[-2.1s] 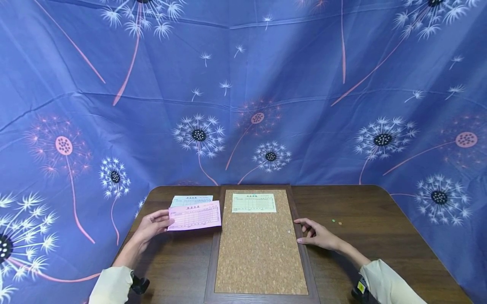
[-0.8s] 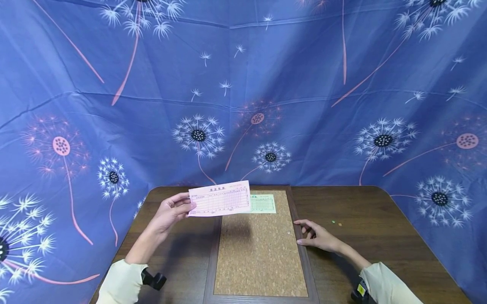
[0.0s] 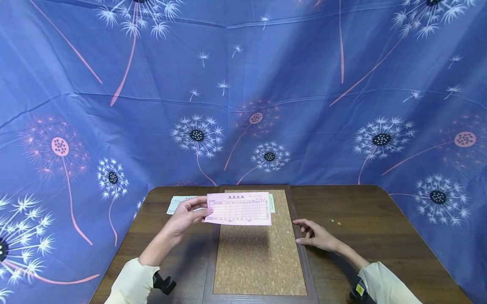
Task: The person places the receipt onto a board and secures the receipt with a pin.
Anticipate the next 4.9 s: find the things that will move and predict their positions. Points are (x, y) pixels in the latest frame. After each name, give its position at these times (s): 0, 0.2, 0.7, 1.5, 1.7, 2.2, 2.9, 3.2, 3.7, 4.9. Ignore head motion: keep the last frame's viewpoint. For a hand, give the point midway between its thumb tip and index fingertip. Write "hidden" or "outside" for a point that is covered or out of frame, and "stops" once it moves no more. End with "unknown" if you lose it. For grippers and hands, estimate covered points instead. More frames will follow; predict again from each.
pink paper receipt: (238, 209) (239, 210) (243, 213) (248, 220) (251, 220) (254, 227) stops
left hand: (214, 208) (215, 209) (220, 211) (225, 216) (228, 218) (231, 227) (234, 228) stops
right hand: (301, 234) (300, 231) (289, 210) (280, 217) (281, 217) (282, 225) stops

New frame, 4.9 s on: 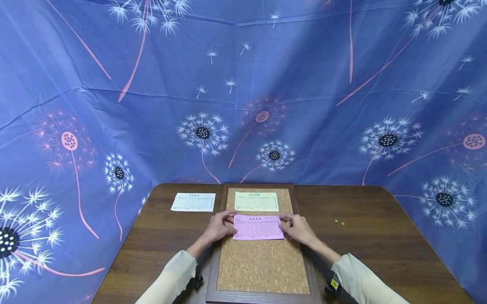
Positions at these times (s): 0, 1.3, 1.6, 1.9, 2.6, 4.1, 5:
right hand: (285, 223) (304, 234) (307, 237) (309, 239) (328, 231) (351, 232) (350, 227)

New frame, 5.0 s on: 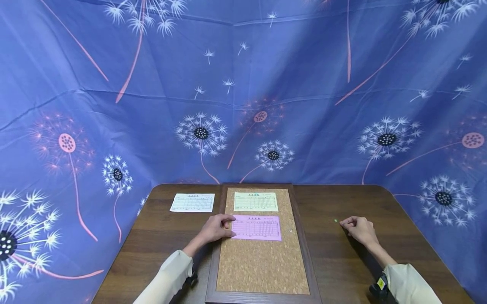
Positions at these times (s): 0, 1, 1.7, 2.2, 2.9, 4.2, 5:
orange pushpin: (341, 223) (339, 232) (335, 233) (332, 233) (330, 233) (328, 229) (327, 230)
right hand: (350, 227) (346, 236) (345, 235) (339, 236) (336, 235) (334, 231) (332, 231)

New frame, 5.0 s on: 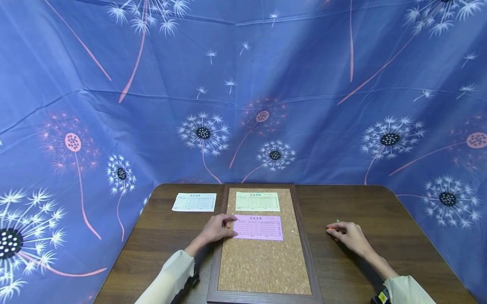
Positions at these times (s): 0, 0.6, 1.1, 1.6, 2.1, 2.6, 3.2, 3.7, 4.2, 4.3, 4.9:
orange pushpin: (329, 230) (325, 229) (315, 229) (305, 228) (297, 226) (288, 225) (279, 223) (270, 219) (263, 216) stops
right hand: (334, 231) (330, 231) (319, 231) (308, 232) (300, 230) (291, 229) (283, 226) (273, 221) (266, 220) (265, 219) (263, 219)

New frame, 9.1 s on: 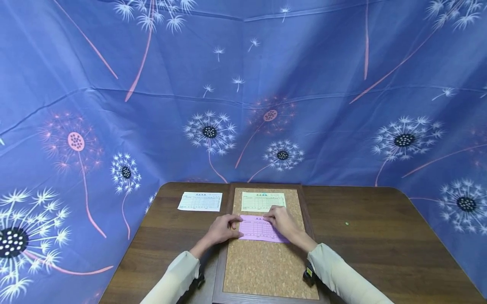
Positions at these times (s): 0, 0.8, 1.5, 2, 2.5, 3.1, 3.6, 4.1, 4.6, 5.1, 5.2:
right hand: (269, 219) (269, 219) (270, 220) (270, 222) (272, 223) (294, 232) (308, 232) (314, 230) stops

